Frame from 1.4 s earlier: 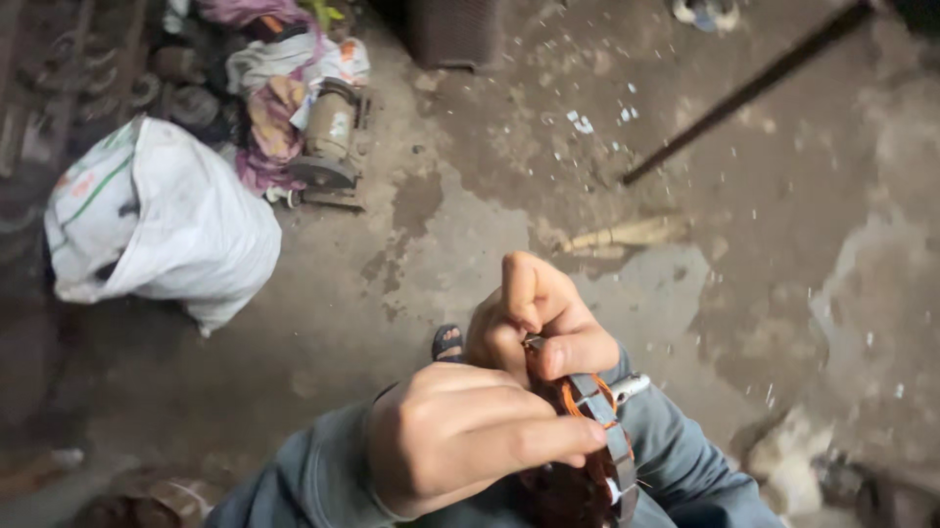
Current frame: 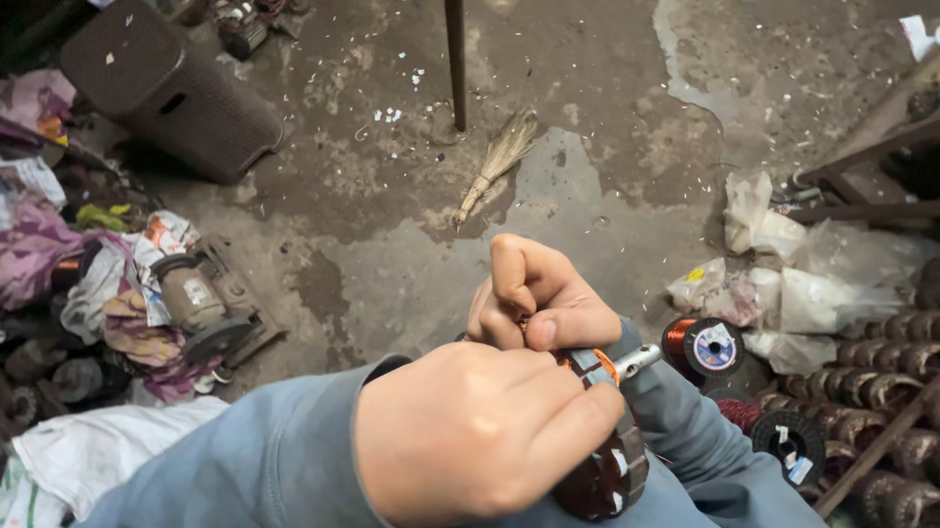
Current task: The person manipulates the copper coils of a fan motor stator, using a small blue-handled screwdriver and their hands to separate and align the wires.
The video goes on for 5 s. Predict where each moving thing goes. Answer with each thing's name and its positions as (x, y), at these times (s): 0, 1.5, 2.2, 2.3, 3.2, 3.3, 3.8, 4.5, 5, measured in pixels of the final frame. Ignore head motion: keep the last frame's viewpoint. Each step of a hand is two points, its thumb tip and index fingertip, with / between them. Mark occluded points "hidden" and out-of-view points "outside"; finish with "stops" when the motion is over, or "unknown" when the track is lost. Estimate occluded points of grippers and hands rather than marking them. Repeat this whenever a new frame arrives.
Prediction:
left hand: (555, 446)/(582, 407) (579, 466)/(576, 441) (548, 436)/(603, 412) (545, 435)/(588, 404) (532, 437)/(578, 416) (519, 436)/(550, 418) (562, 440)/(546, 419) (546, 414)/(539, 403) (564, 412)/(554, 397)
right hand: (543, 331)/(533, 305) (564, 328)/(580, 309) (562, 321)/(577, 311) (558, 317)/(573, 311) (583, 315)/(594, 309) (598, 317)/(608, 311) (566, 319)/(600, 316) (567, 324)/(601, 314) (562, 312)/(594, 309)

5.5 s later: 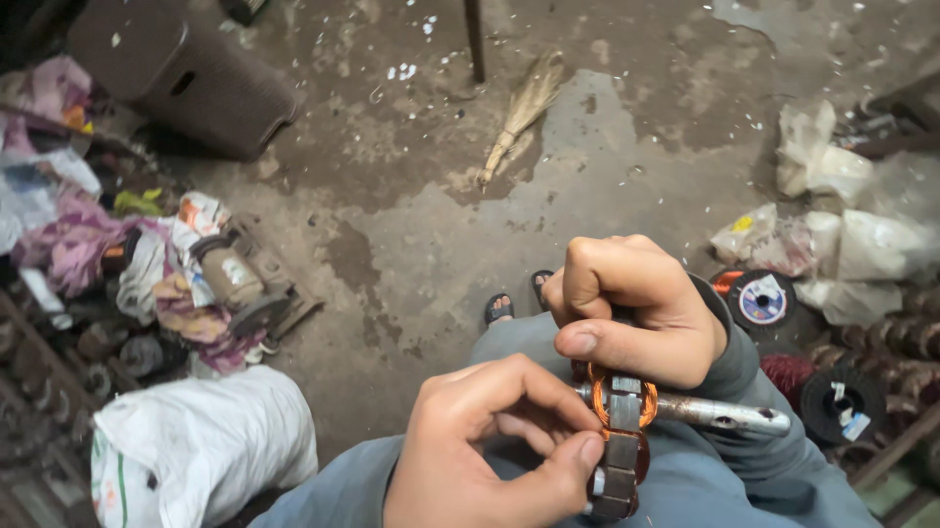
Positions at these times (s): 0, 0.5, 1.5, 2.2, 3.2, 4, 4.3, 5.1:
fan motor stator with copper coils: (618, 437) (677, 402) (517, 272) (468, 213) (492, 227) (496, 216) (496, 219) (477, 218)
left hand: (592, 446)/(577, 430) (648, 402)/(627, 406) (475, 258)/(432, 209) (451, 196)/(432, 144) (461, 186)/(457, 146) (489, 168)/(490, 117) (482, 184)/(475, 144) (432, 197)/(470, 139)
right hand: (567, 341)/(619, 317) (592, 304)/(631, 295) (553, 252)/(574, 177) (502, 246)/(590, 212) (531, 252)/(598, 251) (555, 219)/(604, 225) (550, 226)/(596, 228) (524, 282)/(618, 246)

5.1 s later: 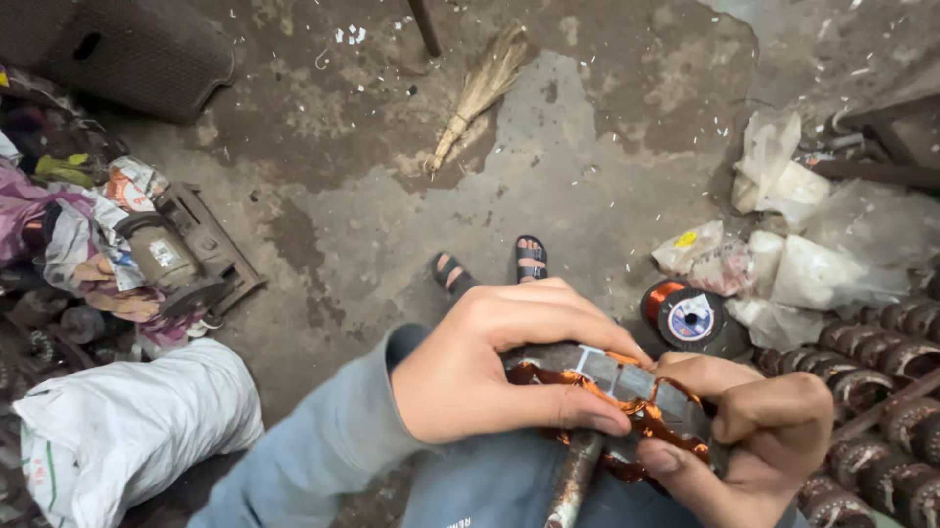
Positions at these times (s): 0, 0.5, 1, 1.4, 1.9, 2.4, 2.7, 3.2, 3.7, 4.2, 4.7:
fan motor stator with copper coils: (609, 403) (592, 396) (585, 404) (576, 390) (573, 405) (569, 358) (599, 392) (590, 389) (582, 386) (612, 424) (639, 445)
left hand: (597, 426)/(622, 358) (585, 448)/(595, 380) (566, 460)/(559, 367) (574, 448)/(564, 371) (573, 469)/(566, 386) (592, 397)/(547, 329) (678, 480)/(619, 405) (595, 464)/(594, 432) (609, 427)/(587, 423) (602, 504)/(597, 471) (623, 429)/(631, 402)
right hand: (648, 444)/(741, 407) (647, 443)/(718, 393) (645, 460)/(715, 382) (644, 442)/(717, 362) (629, 476)/(692, 395) (648, 399)/(676, 291) (698, 333)/(645, 285) (715, 318)/(662, 306) (676, 340)/(656, 327) (710, 395)/(687, 379) (673, 430)/(658, 424)

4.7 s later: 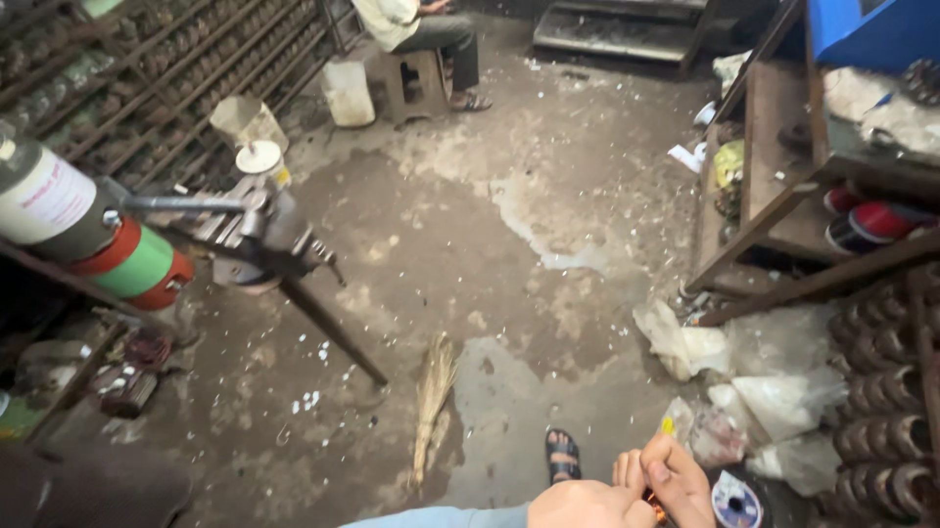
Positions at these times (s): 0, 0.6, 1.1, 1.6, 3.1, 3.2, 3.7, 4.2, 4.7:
fan motor stator with copper coils: (651, 512) outside (658, 473) (682, 290) hidden hidden (614, 211) (619, 199) (599, 204)
left hand: (635, 513)/(629, 487) outside (613, 457)/(605, 451) (653, 297)/(638, 295) unknown
right hand: (662, 470)/(653, 481) (694, 522)/(681, 523) (689, 445)/(673, 453) (703, 258)/(692, 272) (625, 174)/(625, 190) (630, 177)/(630, 194) (572, 191)/(573, 204) (577, 177)/(578, 189) (566, 175)/(568, 191)

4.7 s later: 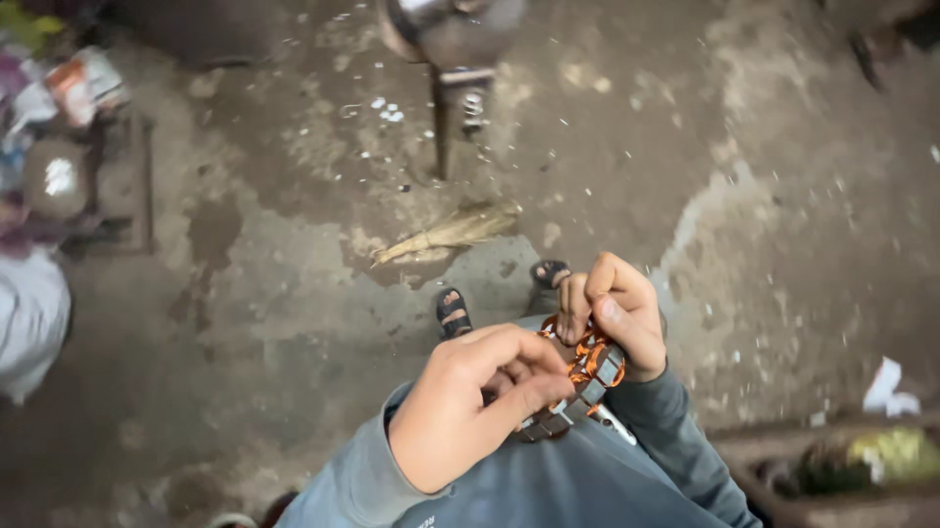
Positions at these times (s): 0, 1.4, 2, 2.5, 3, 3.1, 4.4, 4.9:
fan motor stator with copper coils: (570, 381) (562, 351) (565, 354) (574, 360) (571, 361) (573, 360) (571, 363) (579, 358)
left hand: (551, 379)/(546, 377) (562, 354)/(554, 336) (551, 350)/(559, 332) (533, 368)/(547, 347) (532, 402)/(569, 372) (526, 404)/(562, 373) (522, 419)/(576, 357) (555, 397)/(605, 336)
right hand: (608, 304)/(605, 311) (603, 297)/(610, 326) (605, 297)/(609, 331) (610, 331)/(618, 359) (611, 342)/(622, 367) (614, 343)/(624, 367) (626, 323)/(620, 351) (664, 317)/(638, 344)

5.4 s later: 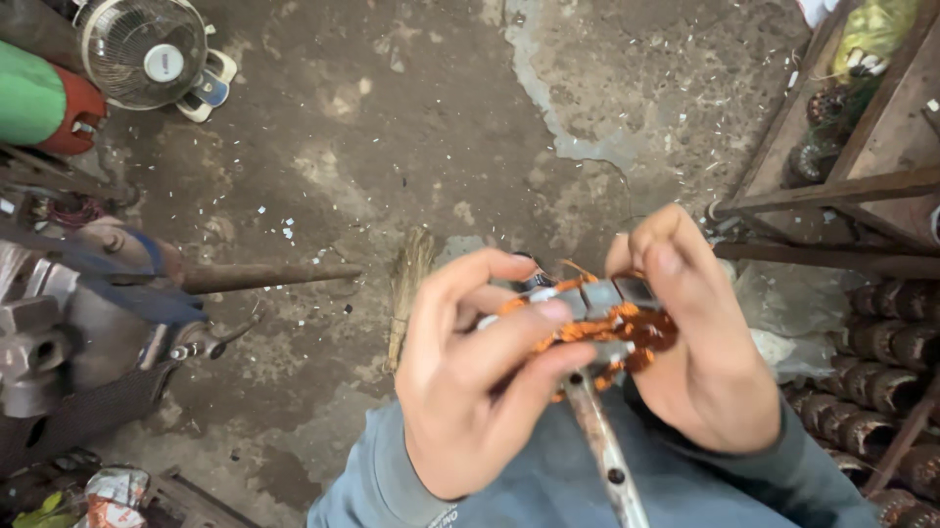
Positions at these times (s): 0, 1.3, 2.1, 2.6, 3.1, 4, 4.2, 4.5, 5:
fan motor stator with copper coils: (580, 326) (581, 338) (577, 342) (568, 339) (561, 338) (556, 336) (563, 335) (564, 329) (567, 324)
left hand: (582, 346)/(548, 300) (611, 370)/(599, 331) (593, 378)/(594, 312) (598, 358)/(578, 312) (580, 371)/(564, 323) (570, 340)/(558, 307) (566, 337)/(548, 303) (565, 322)/(547, 286) (567, 311)/(538, 270)
right hand: (665, 247)/(648, 269) (660, 357)/(681, 310) (663, 368)/(685, 317) (652, 351)/(673, 307) (646, 352)/(659, 295) (633, 325)/(651, 283) (634, 315)/(651, 278) (624, 291)/(641, 266) (621, 274)/(639, 260)

